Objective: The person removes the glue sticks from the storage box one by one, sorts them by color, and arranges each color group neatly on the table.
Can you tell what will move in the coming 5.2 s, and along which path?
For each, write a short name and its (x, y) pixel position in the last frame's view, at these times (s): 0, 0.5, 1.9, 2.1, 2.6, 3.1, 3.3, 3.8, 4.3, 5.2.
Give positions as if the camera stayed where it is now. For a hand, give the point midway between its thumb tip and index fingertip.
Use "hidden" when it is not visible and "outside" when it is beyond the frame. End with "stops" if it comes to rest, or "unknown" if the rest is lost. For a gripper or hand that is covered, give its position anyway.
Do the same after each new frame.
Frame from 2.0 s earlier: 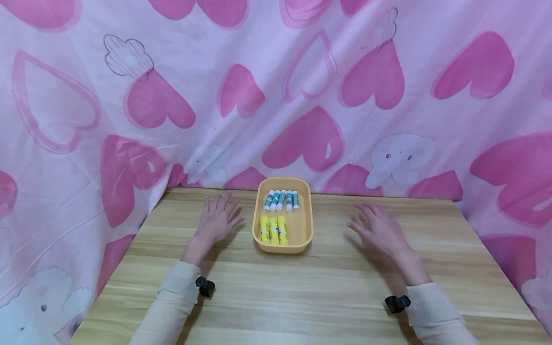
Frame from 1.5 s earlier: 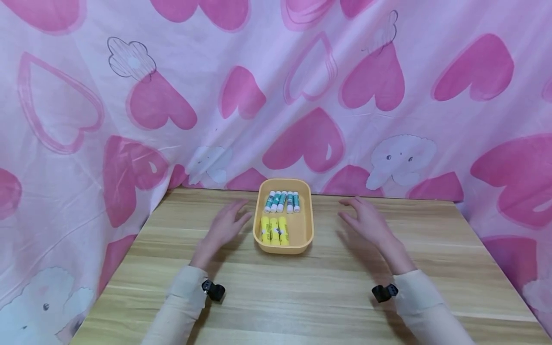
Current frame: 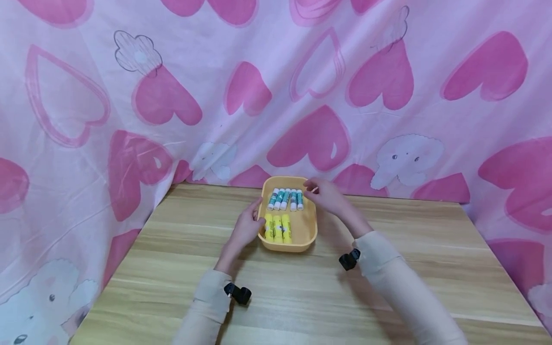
teal and white glue stick: (300, 199) (300, 199) hidden hidden (292, 187) (308, 179) (317, 180) (329, 190) (333, 203) (334, 210)
right hand: (304, 190) (295, 187) (294, 201) (293, 200) (292, 186) (307, 178) (315, 179) (327, 187) (332, 202) (334, 201)

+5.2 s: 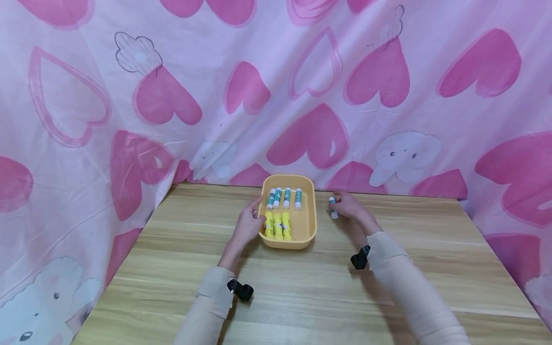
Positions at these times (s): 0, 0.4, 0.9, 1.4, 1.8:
right hand: (333, 199) (333, 193) (327, 182) (316, 176) (306, 177)

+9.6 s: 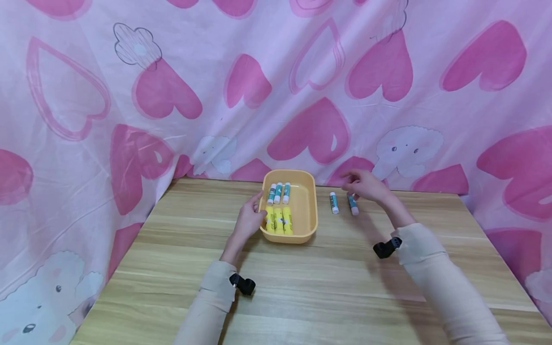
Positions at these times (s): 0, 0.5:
right hand: (343, 181) (325, 176)

